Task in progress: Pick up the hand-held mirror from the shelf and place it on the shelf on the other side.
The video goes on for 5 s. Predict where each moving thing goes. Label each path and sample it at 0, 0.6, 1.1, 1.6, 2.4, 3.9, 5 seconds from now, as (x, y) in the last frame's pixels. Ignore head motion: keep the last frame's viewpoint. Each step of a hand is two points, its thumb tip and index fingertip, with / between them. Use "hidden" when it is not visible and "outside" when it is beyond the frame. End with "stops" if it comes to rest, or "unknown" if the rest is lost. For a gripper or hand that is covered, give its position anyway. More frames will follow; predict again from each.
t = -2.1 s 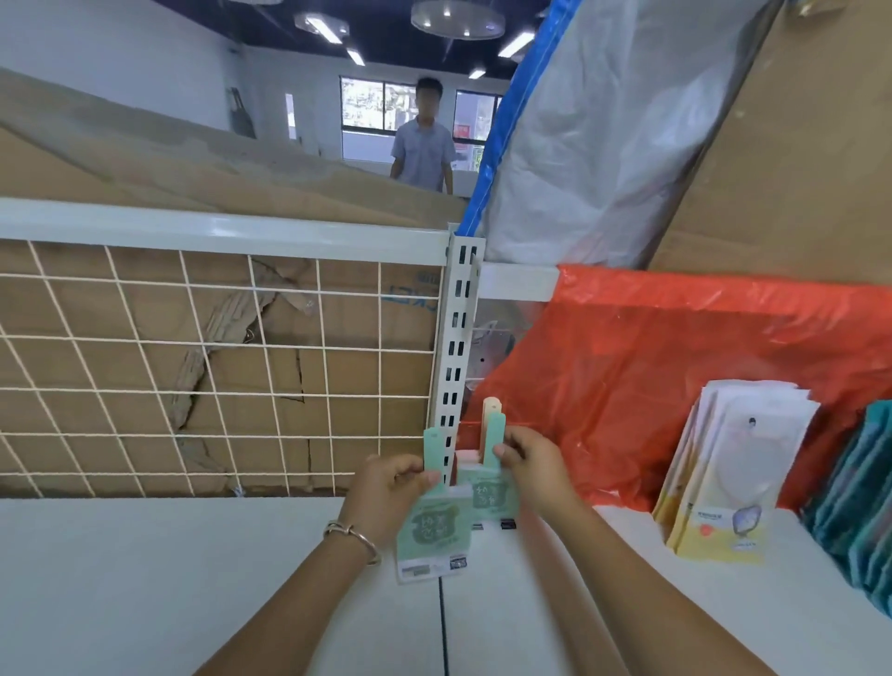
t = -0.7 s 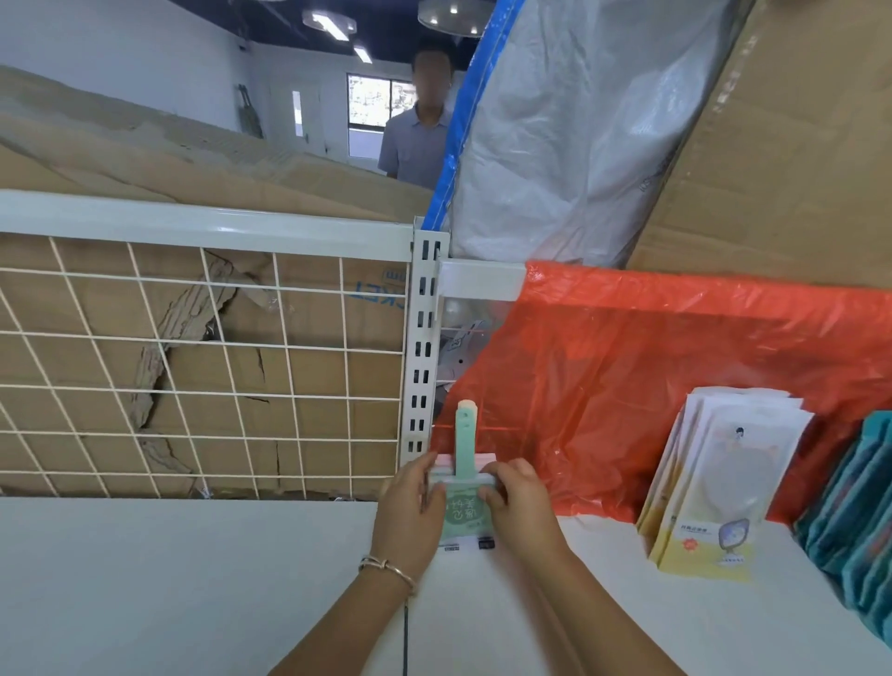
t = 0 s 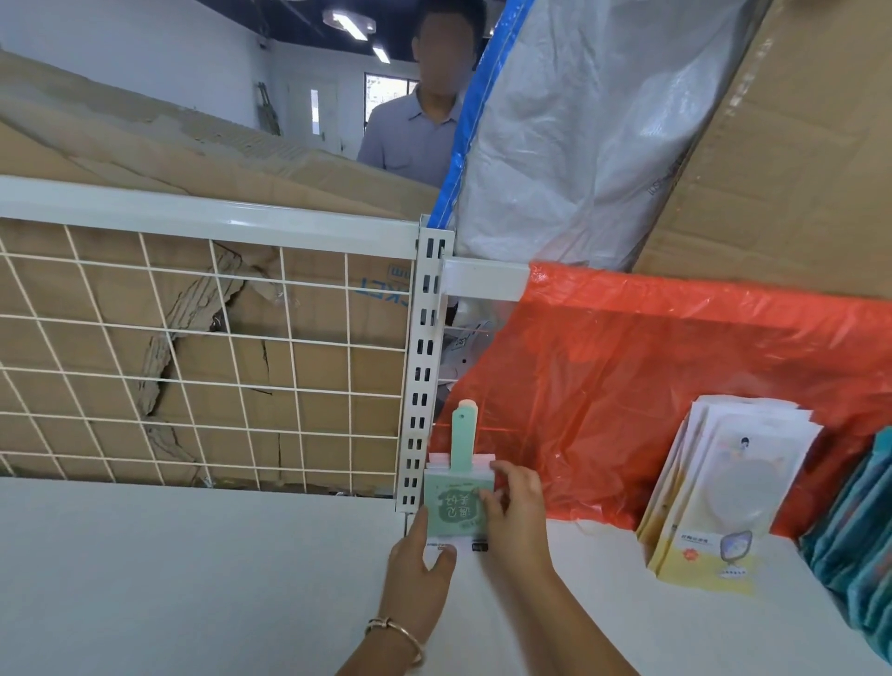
blue hand-held mirror: hidden hidden outside outside outside outside (12, 473)
blue hand-held mirror: hidden outside outside outside outside outside (127, 518)
left hand: (447, 549)/(435, 501) (411, 532)/(383, 494) (176, 615)/(131, 568) outside outside outside outside
right hand: (491, 489)/(488, 462) (486, 520)/(481, 481) (233, 615)/(221, 555) outside outside outside (161, 450)/(171, 459)

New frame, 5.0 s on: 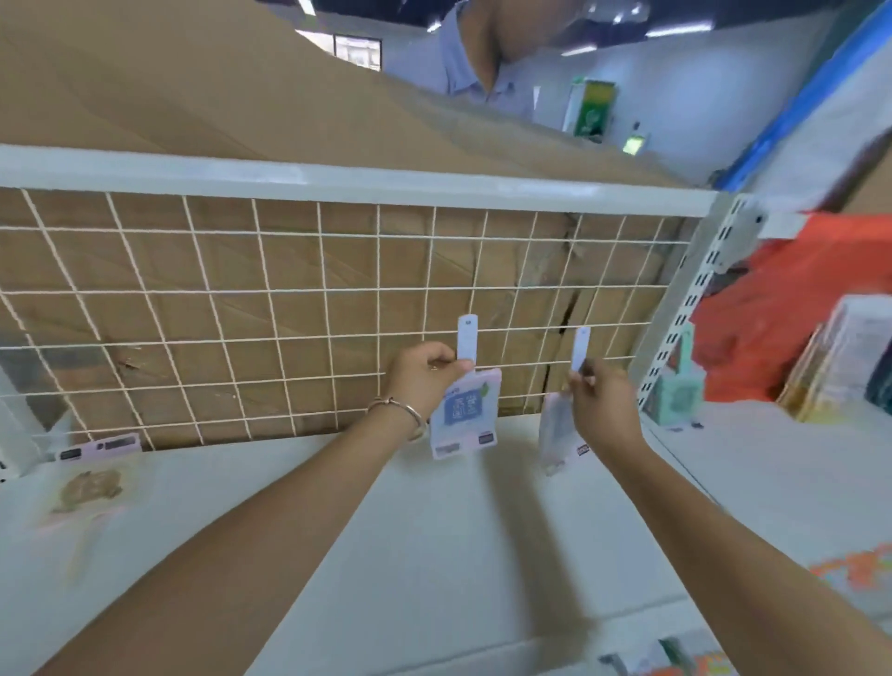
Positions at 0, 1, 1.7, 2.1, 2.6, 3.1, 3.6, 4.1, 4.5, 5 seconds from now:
blue hand-held mirror: (464, 403) (731, 415) (690, 406) (689, 415) (721, 404) (700, 400) (683, 402) stops
blue hand-held mirror: (563, 418) (819, 416) (714, 393) (711, 392) (741, 376) hidden hidden hidden hidden hidden
left hand: (472, 365)/(461, 373) (751, 377)/(757, 385) (698, 370)/(707, 374) (695, 379)/(702, 384) (724, 373)/(731, 375) (684, 384)/(681, 374) (688, 429)/(665, 407) (683, 416)/(643, 397) (686, 423)/(651, 406) (681, 428)/(659, 405)
right hand: (577, 369)/(571, 377) (824, 366)/(814, 369) (704, 355)/(697, 360) (693, 357)/(690, 354) (731, 379)/(714, 377) (720, 398)/(719, 397) (699, 418)/(698, 383) (688, 412)/(682, 386) (699, 410)/(687, 384) (708, 421)/(691, 397)

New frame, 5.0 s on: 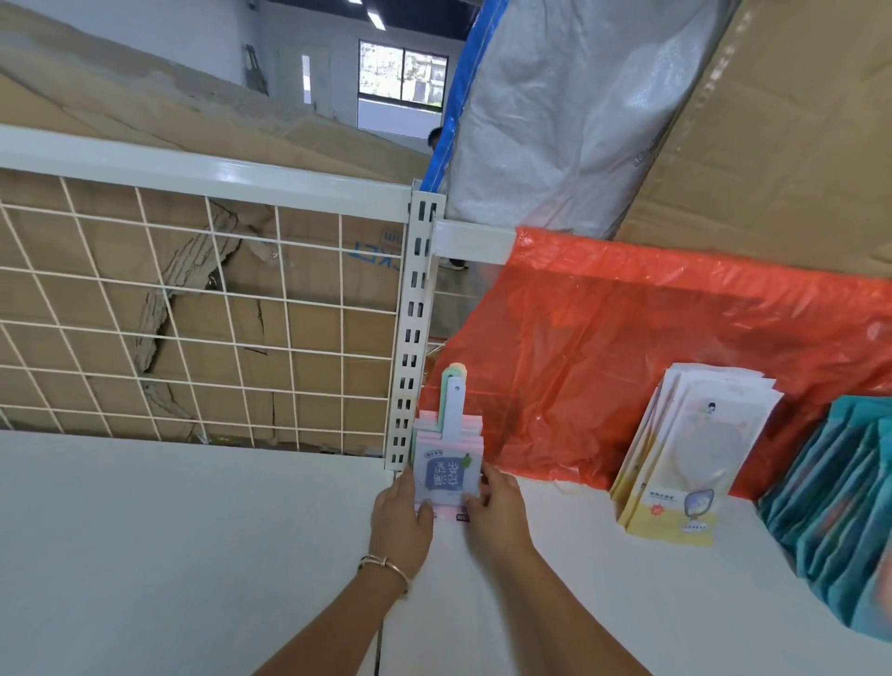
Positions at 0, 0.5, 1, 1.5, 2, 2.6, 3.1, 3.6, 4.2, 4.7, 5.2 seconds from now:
left hand: (424, 501)/(421, 466) (413, 488)/(409, 473) (407, 470)/(408, 471) (401, 503)/(407, 478) (381, 536)/(378, 509) outside outside outside outside outside outside
right hand: (467, 498)/(462, 463) (464, 480)/(468, 462) (465, 473)/(471, 457) (466, 493)/(476, 454) (462, 515)/(455, 474) outside outside outside outside outside outside

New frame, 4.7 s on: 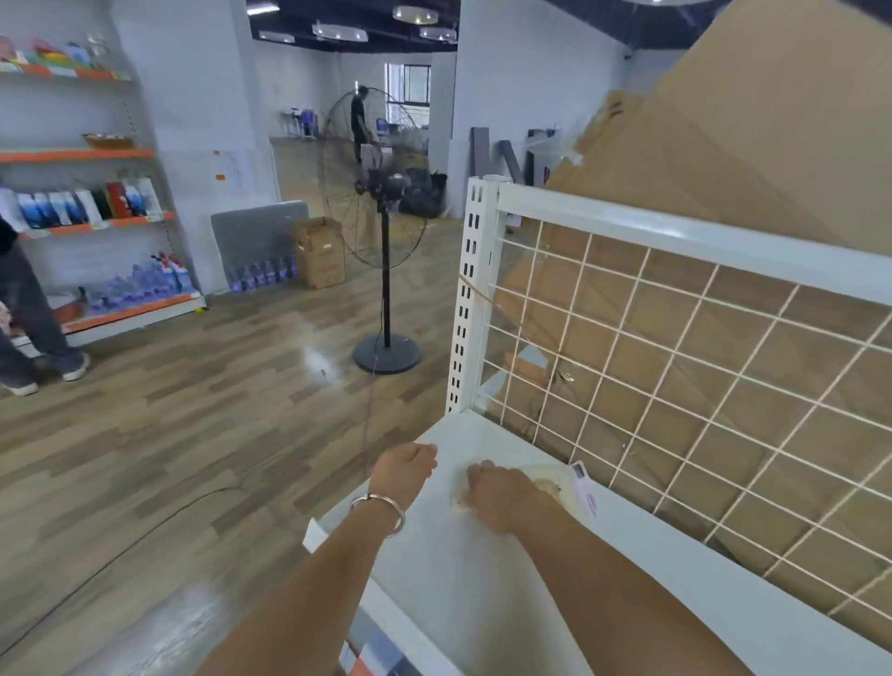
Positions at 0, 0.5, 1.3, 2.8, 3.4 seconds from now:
pale yellow hand-held mirror: (546, 492) (648, 567) hidden outside outside
left hand: (434, 445)/(441, 462) (511, 456)/(508, 465) outside outside outside
right hand: (482, 492)/(474, 463) (569, 498)/(576, 504) unknown

